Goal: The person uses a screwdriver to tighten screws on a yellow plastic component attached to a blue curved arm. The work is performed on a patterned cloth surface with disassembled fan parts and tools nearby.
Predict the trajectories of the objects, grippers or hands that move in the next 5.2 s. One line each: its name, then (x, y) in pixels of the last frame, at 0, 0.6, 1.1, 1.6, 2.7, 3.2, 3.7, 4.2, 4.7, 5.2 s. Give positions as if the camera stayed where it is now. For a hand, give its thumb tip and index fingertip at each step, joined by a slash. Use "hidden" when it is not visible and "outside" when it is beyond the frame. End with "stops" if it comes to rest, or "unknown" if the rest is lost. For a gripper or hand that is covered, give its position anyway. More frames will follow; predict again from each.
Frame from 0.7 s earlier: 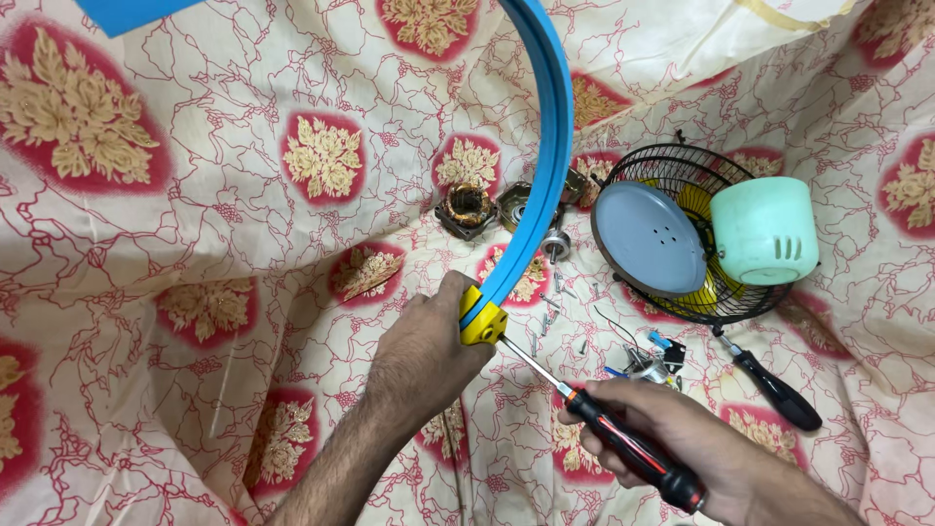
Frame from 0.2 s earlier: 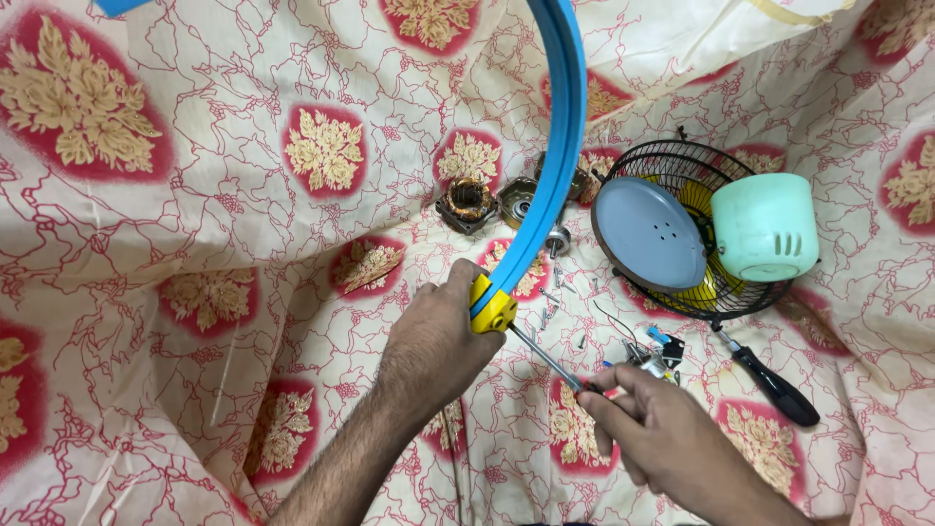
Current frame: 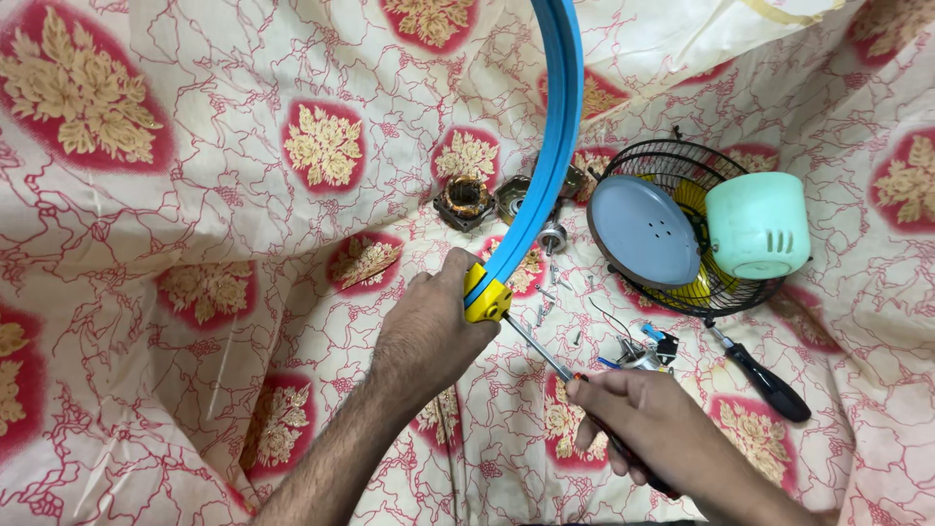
blue curved arm with yellow bracket: (555, 153) (567, 153) (563, 156) (572, 165) (584, 176) (595, 170) (599, 168) (609, 163) (600, 159) (589, 154)
red and black screwdriver: (592, 405) (601, 396) (604, 418) (616, 460) (621, 458) (628, 453) (622, 440) (614, 440) (610, 430) (607, 405)
left hand: (493, 331)/(467, 275) (497, 339)/(473, 280) (501, 346)/(478, 284) (506, 362)/(479, 295) (511, 374)/(489, 301) (509, 366)/(490, 297) (505, 360)/(483, 294) (505, 354)/(488, 295) (507, 345)/(490, 287) (501, 333)/(484, 280)
right hand: (576, 392)/(587, 422) (581, 407)/(599, 420) (580, 416)/(591, 443) (600, 415)/(585, 458) (603, 450)/(604, 469) (625, 419)/(608, 449) (602, 415)/(606, 450) (603, 415)/(605, 449) (600, 384)/(587, 435) (585, 394)/(599, 414)

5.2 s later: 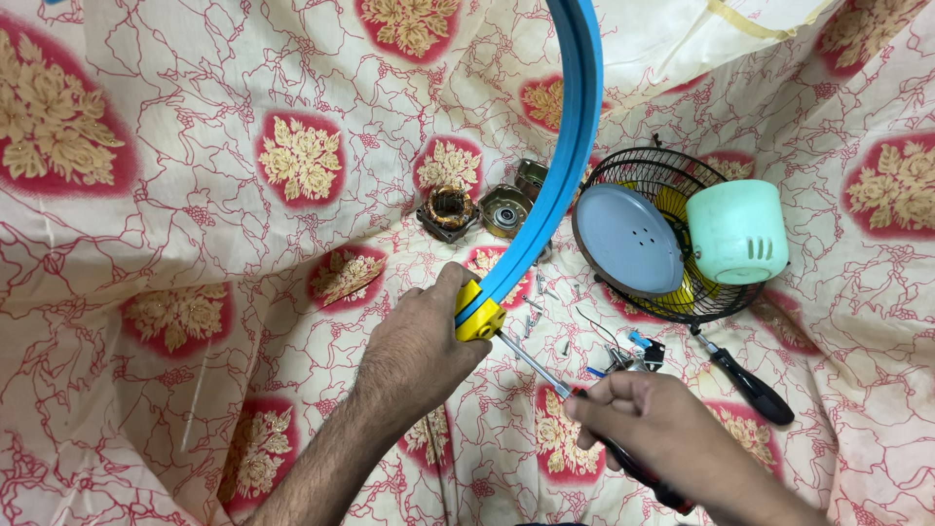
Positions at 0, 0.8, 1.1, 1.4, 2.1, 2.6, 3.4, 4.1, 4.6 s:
blue curved arm with yellow bracket: (568, 164) (572, 168) (579, 170) (592, 173) (590, 167) (556, 162) (558, 164) (473, 150) (455, 195)
red and black screwdriver: (592, 416) (589, 407) (600, 431) (600, 437) (594, 423) (604, 427) (582, 411) (567, 397) (545, 363)
left hand: (483, 348)/(464, 293) (484, 352)/(466, 299) (491, 354)/(471, 297) (489, 359)/(475, 302) (494, 355)/(475, 296) (497, 348)/(469, 289) (481, 357)/(456, 294) (473, 376)/(451, 319) (464, 373)/(458, 320)
right hand: (570, 407)/(584, 425) (582, 411)/(598, 450) (603, 397)/(581, 443) (606, 407)/(595, 449) (566, 427)/(595, 458) (614, 400)/(591, 435) (562, 405)/(577, 452) (556, 409)/(566, 402) (552, 344)/(551, 342)

